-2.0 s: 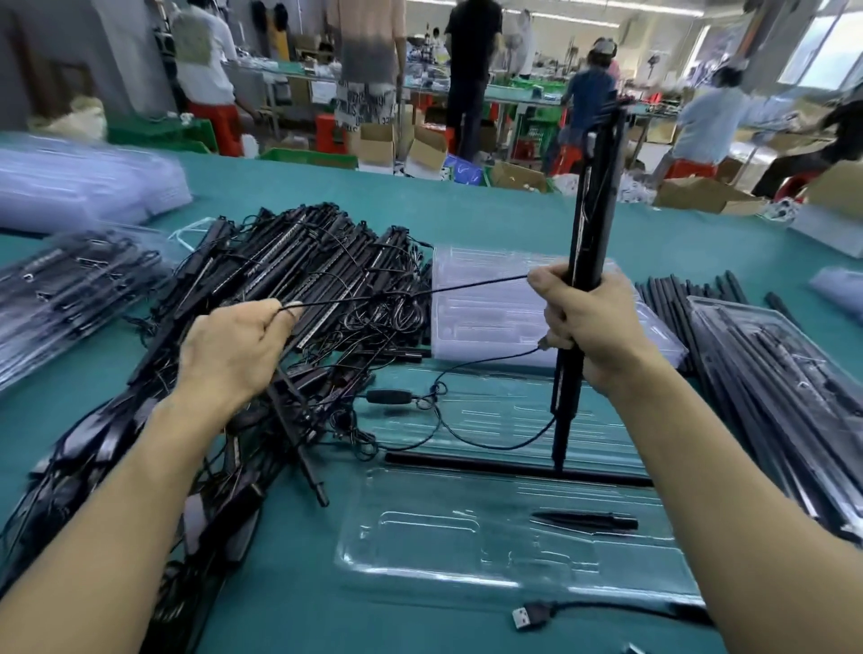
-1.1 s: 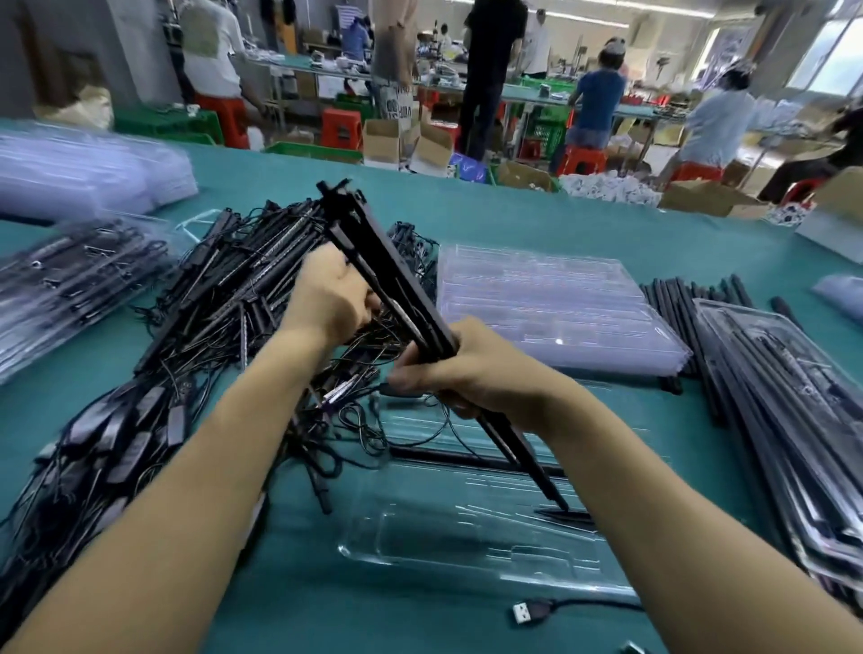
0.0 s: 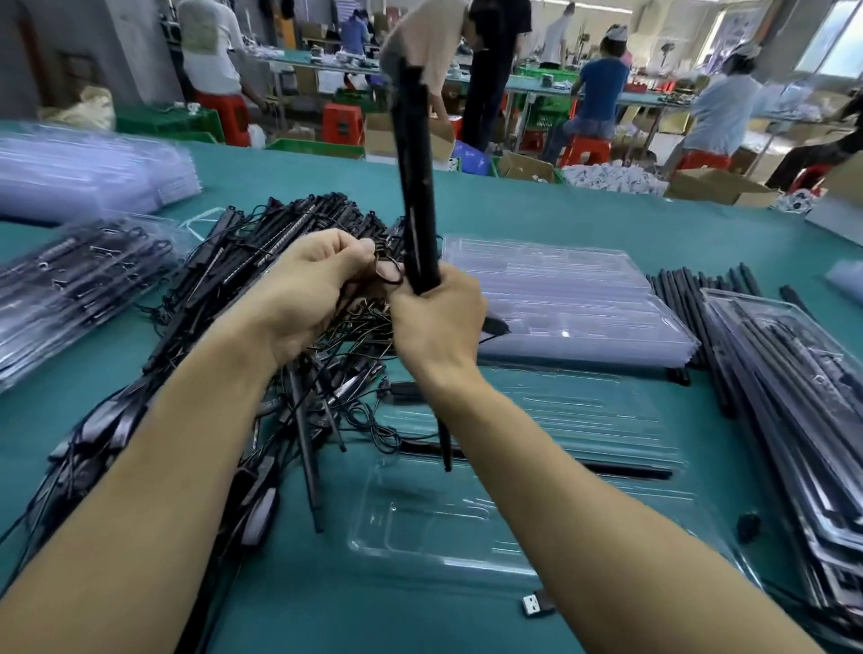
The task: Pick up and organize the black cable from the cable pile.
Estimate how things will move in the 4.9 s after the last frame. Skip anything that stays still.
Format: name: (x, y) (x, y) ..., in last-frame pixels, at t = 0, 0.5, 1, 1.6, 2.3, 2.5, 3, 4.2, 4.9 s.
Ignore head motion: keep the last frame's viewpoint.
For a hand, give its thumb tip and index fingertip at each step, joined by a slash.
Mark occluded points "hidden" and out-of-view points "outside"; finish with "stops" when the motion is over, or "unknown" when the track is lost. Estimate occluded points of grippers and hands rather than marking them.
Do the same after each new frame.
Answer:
black LED light bars with attached cable: (425, 270) (562, 232) (710, 223) (713, 234) (642, 317) (669, 339) (582, 474) (353, 481) (365, 493)
left hand: (368, 243)/(371, 261) (325, 270)/(332, 294) (220, 317)/(226, 311) (458, 396)/(439, 402) (415, 360)/(391, 367) (399, 371)/(371, 365) (366, 346)/(369, 345) (359, 387)/(332, 418) (403, 403)/(386, 422)
right hand: (385, 259)/(390, 299) (546, 166)/(520, 172) (709, 140)/(705, 157) (694, 153)/(698, 167) (574, 308)/(573, 301) (607, 292)/(604, 304) (569, 422)/(589, 432) (656, 284)/(645, 306) (389, 354)/(401, 376)

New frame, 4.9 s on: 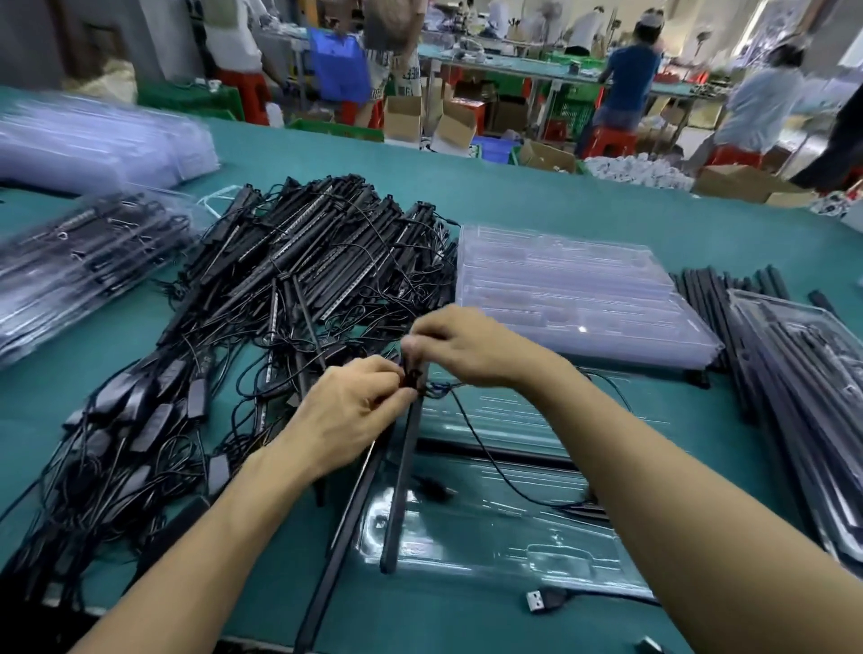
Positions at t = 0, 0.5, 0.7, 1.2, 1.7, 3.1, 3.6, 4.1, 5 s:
black LED light bars with attached cable: (371, 479) (389, 418) (383, 426) (383, 431) (390, 442) (410, 372) (520, 318) (643, 258) (597, 346)
left hand: (413, 391)/(395, 410) (398, 381)/(379, 411) (364, 368)/(345, 406) (395, 316)/(400, 286) (417, 333)/(421, 331) (419, 346)/(420, 363) (463, 490)/(457, 404) (359, 415)/(371, 388) (321, 349)/(308, 341)
right hand: (401, 341)/(412, 364) (496, 234)/(486, 259) (491, 228)/(478, 252) (474, 236)/(468, 265) (462, 249)/(463, 277) (500, 178)/(485, 199) unknown

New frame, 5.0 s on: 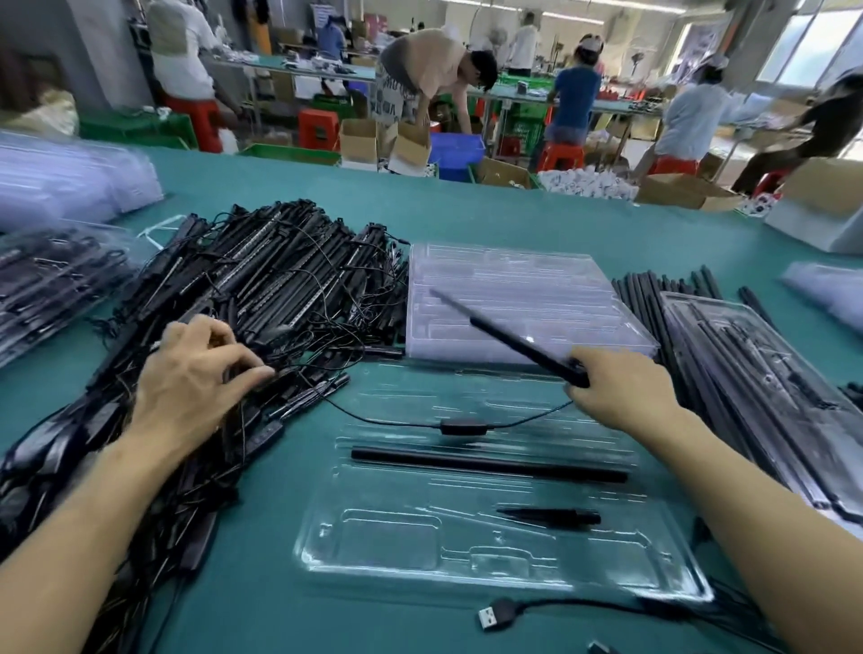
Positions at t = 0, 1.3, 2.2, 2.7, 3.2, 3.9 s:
black LED light bars with attached cable: (539, 356) (359, 347) (640, 139) (545, 147) (486, 219) (569, 263)
left hand: (263, 380)/(249, 373) (304, 360)/(290, 356) (149, 372)/(167, 351) (380, 304)/(375, 257) (379, 307)/(363, 307) (419, 397)/(411, 357)
right hand: (571, 381)/(574, 375) (315, 388)/(375, 396) (569, 139)/(581, 140) (466, 157)/(482, 154) (457, 288)/(450, 293) (377, 403)/(389, 384)

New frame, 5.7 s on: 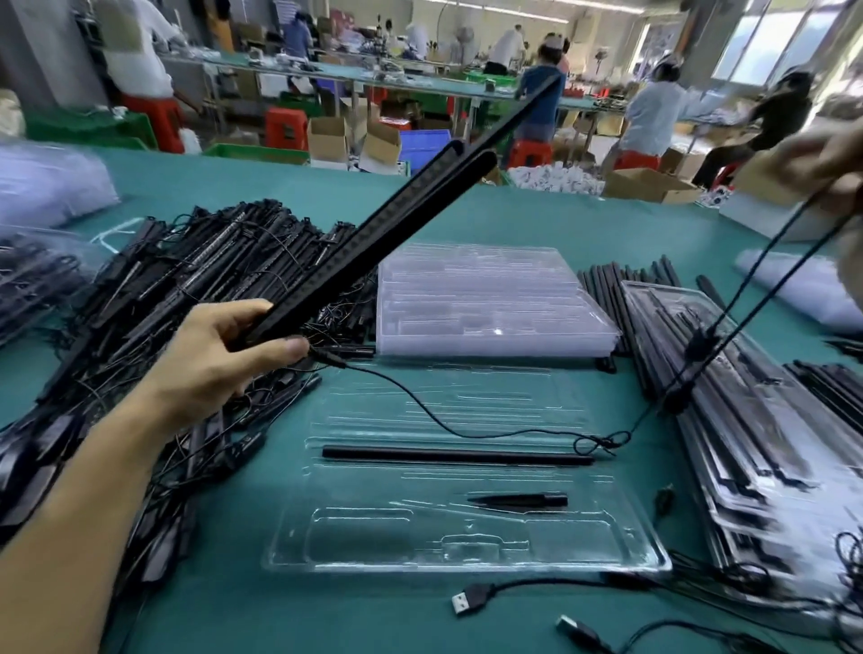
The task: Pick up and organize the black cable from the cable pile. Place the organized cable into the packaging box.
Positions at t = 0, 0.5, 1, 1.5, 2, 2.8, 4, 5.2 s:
black LED light bars with attached cable: hidden (455, 303) (445, 290) (488, 474) (475, 482) (471, 481) (473, 499) (455, 495)

